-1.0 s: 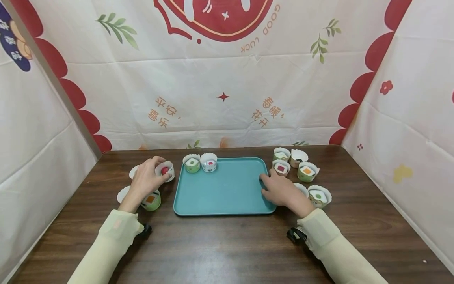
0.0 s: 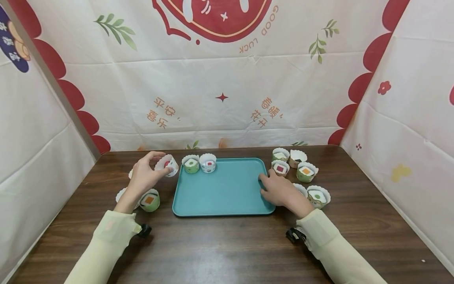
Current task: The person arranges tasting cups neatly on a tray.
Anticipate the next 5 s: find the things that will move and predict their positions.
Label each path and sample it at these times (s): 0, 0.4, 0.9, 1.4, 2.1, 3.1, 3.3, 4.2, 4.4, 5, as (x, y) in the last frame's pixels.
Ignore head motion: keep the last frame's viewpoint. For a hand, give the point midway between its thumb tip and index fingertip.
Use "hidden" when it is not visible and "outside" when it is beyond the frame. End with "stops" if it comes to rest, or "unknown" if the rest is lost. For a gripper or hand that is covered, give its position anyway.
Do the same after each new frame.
white paper cup with round red sushi: (168, 166) (169, 168) (171, 170) (168, 169) (162, 166) (161, 170) (165, 168) (204, 155) (212, 154) (224, 152)
left hand: (175, 161) (177, 163) (178, 165) (176, 164) (169, 161) (170, 166) (174, 164) (213, 152) (222, 150) (235, 149)

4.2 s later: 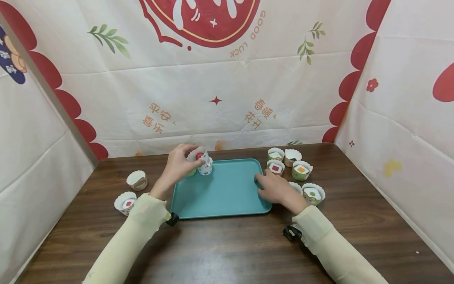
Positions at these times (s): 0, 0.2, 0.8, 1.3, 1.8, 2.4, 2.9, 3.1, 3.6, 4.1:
white paper cup with round red sushi: (199, 157) (207, 156) (219, 154) (221, 159) (223, 163) stops
left hand: (208, 154) (216, 152) (229, 151) (232, 157) (234, 160) (234, 162) (235, 162) (235, 160) (227, 157) (206, 164)

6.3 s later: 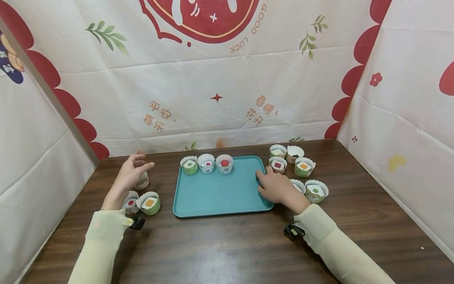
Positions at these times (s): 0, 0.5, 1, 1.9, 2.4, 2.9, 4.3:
beige paper cup with pale sushi: (141, 181) (141, 181) (141, 181) (146, 179) (146, 179) (146, 179) (151, 176)
left hand: (156, 158) (158, 160) (161, 162) (155, 166) (153, 166) (157, 171) (159, 169)

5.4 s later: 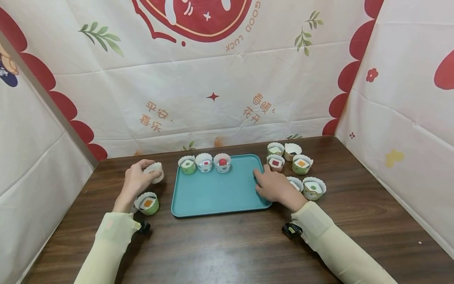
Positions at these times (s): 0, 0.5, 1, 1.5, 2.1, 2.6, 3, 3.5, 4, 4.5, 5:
beige paper cup with pale sushi: (155, 173) (163, 174) (164, 174) (167, 175) (168, 174) (171, 174) (173, 173) (177, 175) stops
left hand: (164, 167) (172, 167) (174, 168) (177, 169) (179, 168) (182, 167) (184, 168) (188, 169) stops

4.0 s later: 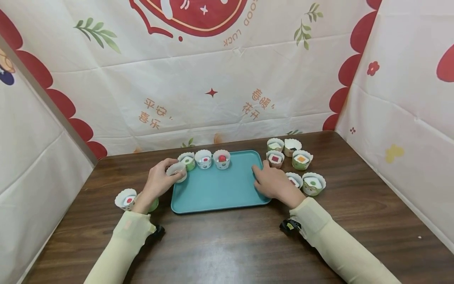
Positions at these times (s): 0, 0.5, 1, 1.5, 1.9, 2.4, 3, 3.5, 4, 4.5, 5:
beige paper cup with pale sushi: (177, 172) (177, 172) (178, 171) (178, 171) (179, 172) (179, 172) (179, 171) (180, 172) (182, 172) (192, 171) (216, 166)
left hand: (188, 166) (189, 165) (189, 165) (190, 166) (191, 166) (191, 165) (191, 165) (191, 167) (192, 166) (204, 165) (228, 162)

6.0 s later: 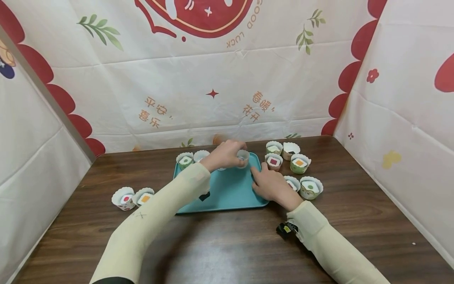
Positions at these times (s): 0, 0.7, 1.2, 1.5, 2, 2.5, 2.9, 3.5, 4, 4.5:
left hand: (254, 156) (251, 156) (253, 151) (242, 149) (196, 160) (151, 160) (140, 168) (145, 179) (149, 182) (146, 186)

